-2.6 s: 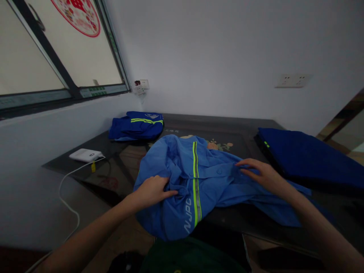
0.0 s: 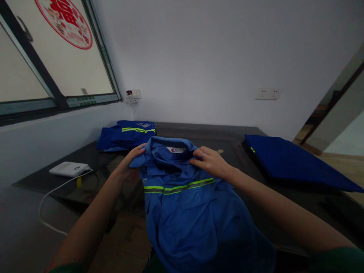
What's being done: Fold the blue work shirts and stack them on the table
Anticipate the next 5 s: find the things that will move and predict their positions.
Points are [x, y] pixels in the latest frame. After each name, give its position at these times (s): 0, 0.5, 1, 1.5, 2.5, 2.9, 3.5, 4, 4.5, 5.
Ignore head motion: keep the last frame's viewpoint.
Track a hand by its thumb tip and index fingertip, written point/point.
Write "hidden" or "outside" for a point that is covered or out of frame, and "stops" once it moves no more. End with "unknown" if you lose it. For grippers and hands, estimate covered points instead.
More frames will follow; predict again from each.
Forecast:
light blue work shirt: [199, 212] [199, 213] [199, 216] [198, 217] stops
left hand: [147, 149]/[151, 145] [148, 153]/[148, 155] [148, 164]/[147, 163] [148, 160]/[148, 163] [149, 162]/[149, 153] [155, 158]/[157, 157] [155, 154]/[156, 154] [155, 154]/[156, 156] [149, 159]/[154, 161] [148, 188]/[154, 179]
right hand: [194, 160]/[190, 162] [213, 168]/[211, 170] [206, 166]/[212, 177] [215, 185]/[213, 172] [202, 181]/[202, 172] [210, 179]/[206, 170] [200, 189]/[200, 182] [210, 178]/[204, 176] [209, 177]/[201, 174] [198, 180]/[191, 173]

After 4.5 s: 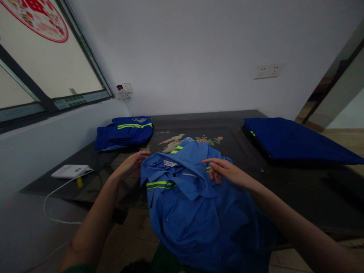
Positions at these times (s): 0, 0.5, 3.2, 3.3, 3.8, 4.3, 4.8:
light blue work shirt: [200, 207] [201, 207] [201, 163] [201, 171] [204, 196] stops
left hand: [146, 154]/[152, 155] [148, 182]/[154, 173] [151, 77]/[147, 80] [165, 109]/[163, 111] [188, 146]/[191, 144] [192, 148]/[191, 147] [189, 141]/[189, 141]
right hand: [208, 165]/[200, 163] [198, 169]/[191, 163] unknown

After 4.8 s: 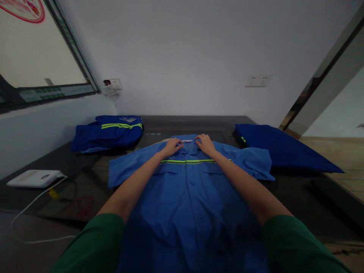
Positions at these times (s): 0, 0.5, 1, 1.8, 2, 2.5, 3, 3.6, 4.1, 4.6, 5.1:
light blue work shirt: [192, 202] [193, 198] [192, 197] [191, 196] [191, 197] [192, 197] [191, 195] [187, 195] stops
left hand: [181, 145]/[181, 145] [167, 141]/[167, 142] [168, 137]/[170, 136] [177, 136]/[176, 136] [176, 136]/[176, 136] [176, 134]/[176, 136] [180, 134]/[182, 132] [197, 137]/[198, 136] [198, 134]/[199, 135] [198, 136]/[198, 136] [197, 137]/[198, 138]
right hand: [197, 142]/[195, 140] [208, 142]/[208, 142] [209, 138]/[208, 137] [198, 137]/[196, 134] [198, 137]/[197, 134] [199, 136]/[198, 136] [207, 135]/[205, 135] [204, 144]/[204, 141] [205, 141]/[203, 139] [205, 146]/[205, 144] [203, 144]/[203, 140]

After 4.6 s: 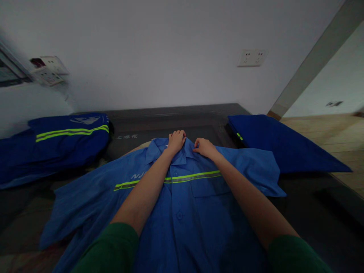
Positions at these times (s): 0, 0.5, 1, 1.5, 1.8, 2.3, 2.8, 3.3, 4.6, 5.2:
light blue work shirt: [179, 218] [179, 218] [179, 218] [180, 218] [180, 219] [181, 217] [181, 217] [181, 214] [179, 212] [179, 209]
left hand: [185, 137]/[185, 137] [184, 139]/[186, 139] [184, 139]/[185, 136] [184, 135]/[183, 137] [182, 136]/[182, 137] [180, 127]/[183, 123] [144, 161]/[145, 151] [150, 158]/[147, 151] [136, 145]/[136, 146] [144, 140]/[146, 141]
right hand: [194, 150]/[195, 147] [192, 147]/[192, 142] [192, 138]/[190, 136] [185, 139]/[185, 136] [187, 141]/[188, 138] [194, 164]/[191, 155] [194, 164]/[190, 154] [186, 161]/[185, 150] [201, 140]/[202, 140] [193, 136]/[193, 137]

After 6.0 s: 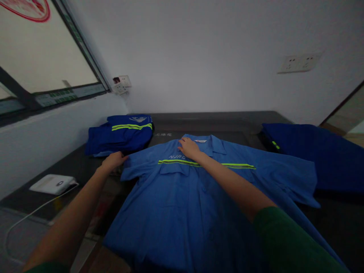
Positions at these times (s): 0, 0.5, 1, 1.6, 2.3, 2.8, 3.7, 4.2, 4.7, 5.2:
light blue work shirt: [204, 203] [204, 203] [207, 203] [208, 202] [206, 208] [206, 208] [206, 216] [207, 220] [208, 222] [202, 202]
left hand: [129, 156]/[124, 159] [121, 143]/[120, 144] [128, 161]/[124, 169] [125, 172]/[127, 175] [149, 217]/[156, 207] outside/[123, 253] unknown
right hand: [179, 147]/[179, 142] [176, 149]/[176, 144] [176, 148]/[175, 145] [172, 149]/[170, 143] [242, 203]/[238, 200] outside unknown

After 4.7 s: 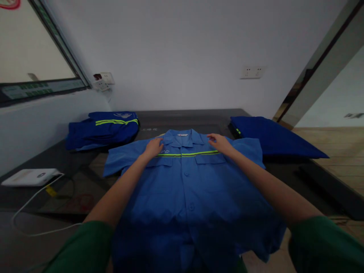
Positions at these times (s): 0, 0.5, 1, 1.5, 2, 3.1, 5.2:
light blue work shirt: [189, 190] [185, 181] [182, 174] [181, 174] [182, 173] [182, 169] [186, 177]
left hand: [163, 145]/[163, 141] [165, 138]/[164, 134] unknown
right hand: [209, 143]/[207, 139] [192, 138]/[193, 133] [191, 131]/[192, 127] [218, 125]/[217, 124] [239, 134]/[240, 133] [233, 148]/[229, 146] unknown

